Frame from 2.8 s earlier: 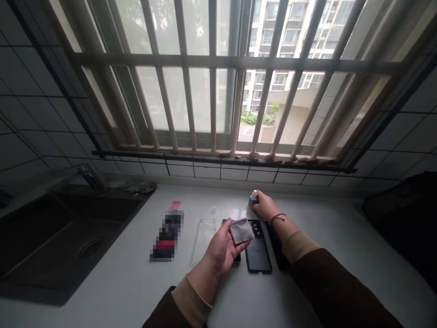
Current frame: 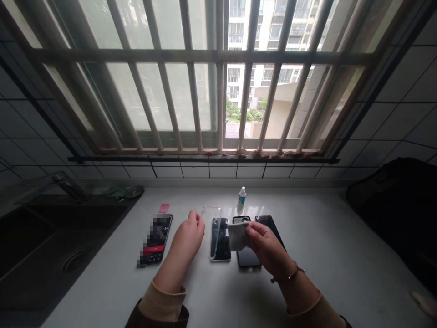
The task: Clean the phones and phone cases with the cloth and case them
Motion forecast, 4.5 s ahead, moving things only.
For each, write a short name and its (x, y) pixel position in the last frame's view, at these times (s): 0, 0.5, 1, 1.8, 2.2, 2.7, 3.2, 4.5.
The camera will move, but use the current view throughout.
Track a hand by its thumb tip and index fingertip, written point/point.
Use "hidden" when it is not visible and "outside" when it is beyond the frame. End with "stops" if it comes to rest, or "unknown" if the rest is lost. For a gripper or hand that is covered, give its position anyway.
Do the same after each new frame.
gray cleaning cloth: (238, 236) (239, 233) (248, 215) (229, 238) (220, 255) (244, 223) (228, 238) (235, 239)
clear phone case: (210, 231) (225, 235) (241, 249) (231, 242) (223, 235) (236, 250) (229, 243) (237, 244)
left hand: (201, 220)/(202, 221) (220, 217)/(229, 214) (229, 224)/(237, 219) (223, 222)/(232, 216) (215, 218)/(221, 215) (229, 224)/(244, 225) (223, 221)/(231, 218) (233, 227)/(240, 227)
right hand: (247, 227)/(243, 234) (246, 225)/(240, 228) (250, 224)/(245, 220) (231, 244)/(224, 243) (225, 260)/(217, 262) (248, 225)/(243, 223) (231, 249)/(223, 248) (239, 234)/(231, 231)

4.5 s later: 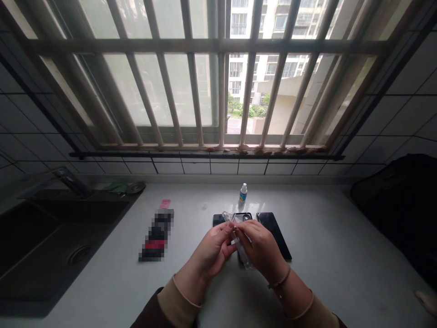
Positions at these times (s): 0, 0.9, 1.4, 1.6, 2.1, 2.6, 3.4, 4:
gray cleaning cloth: (236, 236) (233, 241) (239, 233) (245, 228) (248, 222) (250, 219) (244, 221) (232, 233)
clear phone case: (238, 241) (222, 229) (234, 237) (244, 242) (248, 239) (230, 242) (232, 261) (223, 237)
left hand: (233, 224)/(240, 223) (221, 213)/(222, 214) (238, 227)/(232, 214) (250, 246)/(241, 219) (254, 247)/(248, 219) (230, 224)/(232, 219) (244, 238)/(240, 239) (223, 216)/(221, 220)
right hand: (239, 231)/(231, 227) (236, 236)/(233, 246) (243, 224)/(235, 229) (251, 217)/(238, 219) (255, 215)/(247, 219) (257, 213)/(256, 216) (253, 217)/(244, 220) (241, 240)/(232, 236)

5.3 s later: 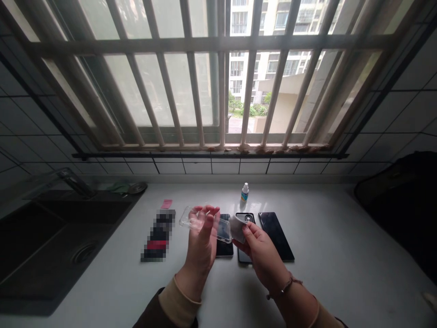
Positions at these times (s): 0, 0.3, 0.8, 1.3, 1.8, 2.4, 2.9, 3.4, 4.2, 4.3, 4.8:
gray cleaning cloth: (238, 229) (232, 234) (246, 224) (245, 220) (226, 244) (218, 276) (226, 262) (222, 265) (251, 234) stops
clear phone case: (206, 225) (198, 221) (220, 237) (234, 261) (227, 260) (222, 240) (198, 228) (199, 225) (194, 236) stops
lilac smartphone: (224, 239) (224, 239) (224, 239) (224, 239) (224, 239) (224, 239) (224, 239) (224, 239) (224, 239) (224, 239) (225, 230)
left hand: (210, 216)/(202, 209) (206, 210)/(193, 209) (211, 209)/(227, 220) (239, 227)/(246, 240) (237, 228)/(242, 238) (220, 212)/(226, 219) (211, 220)/(198, 222) (205, 224)/(189, 221) (234, 241)/(222, 221) (235, 243)/(222, 222) (232, 241)/(219, 222)
right hand: (242, 224)/(235, 225) (239, 229)/(230, 231) (257, 218)/(250, 219) (252, 225)/(245, 224) (240, 250)/(227, 247) (231, 278)/(219, 280) (240, 255)/(233, 259) (232, 258)/(226, 260) (259, 222)/(254, 221) stops

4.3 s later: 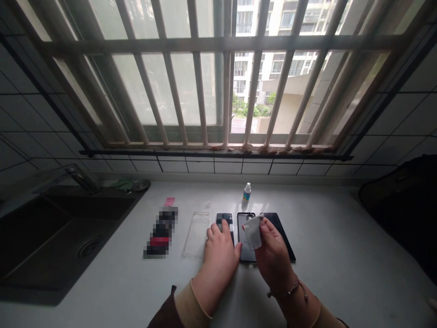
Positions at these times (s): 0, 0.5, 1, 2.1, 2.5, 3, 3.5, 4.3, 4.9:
gray cleaning cloth: (253, 232) (252, 234) (247, 233) stops
clear phone case: (197, 234) (197, 234) (197, 234) (187, 229) (187, 230) (186, 227) (191, 223) (190, 231) (190, 231)
lilac smartphone: (226, 227) (228, 228) (227, 228) (216, 223) (217, 223) (222, 234) (220, 234) (223, 228) (233, 228)
left hand: (236, 242)/(224, 221) (233, 240)/(221, 221) (231, 238)/(216, 216) (219, 231)/(213, 233) (220, 237)/(214, 231) (212, 225)/(208, 223) (196, 225)/(200, 227) (229, 236)/(218, 222) (240, 227)/(239, 217)
right hand: (261, 221)/(256, 221) (260, 222)/(255, 222) (254, 222)/(248, 221) (252, 221)/(246, 222) (252, 222)/(246, 222) (252, 221)/(245, 222) (251, 222)/(245, 223) (252, 220)/(245, 222) (256, 222)/(243, 212)

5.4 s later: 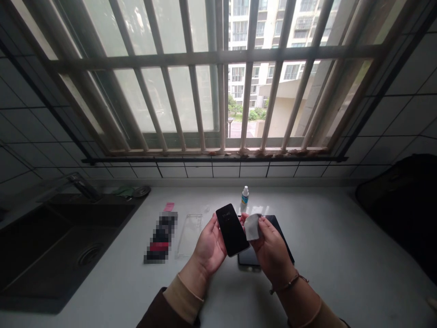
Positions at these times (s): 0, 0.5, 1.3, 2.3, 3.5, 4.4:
gray cleaning cloth: (252, 227) (258, 218) (233, 234) (237, 233) (237, 234) (248, 224)
lilac smartphone: (231, 230) (239, 249) (217, 230) (212, 224) (215, 225) (234, 248)
left hand: (218, 213)/(234, 212) (231, 223)/(256, 243) (208, 216)/(224, 214) (201, 216)/(212, 207) (198, 211)/(204, 202) (228, 222)/(246, 230)
right hand: (258, 216)/(249, 215) (262, 216)/(257, 218) (239, 238)/(231, 234) (242, 226)/(238, 229) (238, 230)/(236, 233) (250, 222)/(248, 225)

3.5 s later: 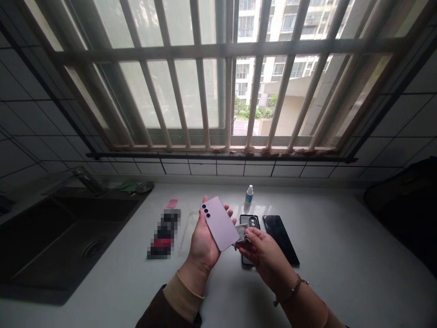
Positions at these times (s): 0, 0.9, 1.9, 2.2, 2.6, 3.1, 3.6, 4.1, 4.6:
gray cleaning cloth: (242, 233) (253, 223) (242, 228) (241, 230) (243, 241) (247, 250) (259, 221) (251, 219) (254, 222)
lilac smartphone: (221, 223) (240, 248) (231, 239) (228, 236) (224, 232) (225, 233) (238, 242) (242, 245) (246, 239)
left hand: (202, 208)/(208, 199) (233, 220)/(250, 229) (222, 217)/(237, 222) (218, 216)/(233, 218) (214, 215)/(229, 215) (215, 214)/(231, 215) (237, 223)/(251, 232) (245, 232)/(255, 242) (251, 234)/(257, 246)
right hand: (243, 229)/(241, 232) (256, 221)/(253, 224) (249, 230)/(244, 233) (249, 231)/(243, 234) (251, 235)/(245, 242) (253, 235)/(250, 246) (267, 218)/(260, 219) (261, 224)/(255, 223) (262, 234)/(256, 224)

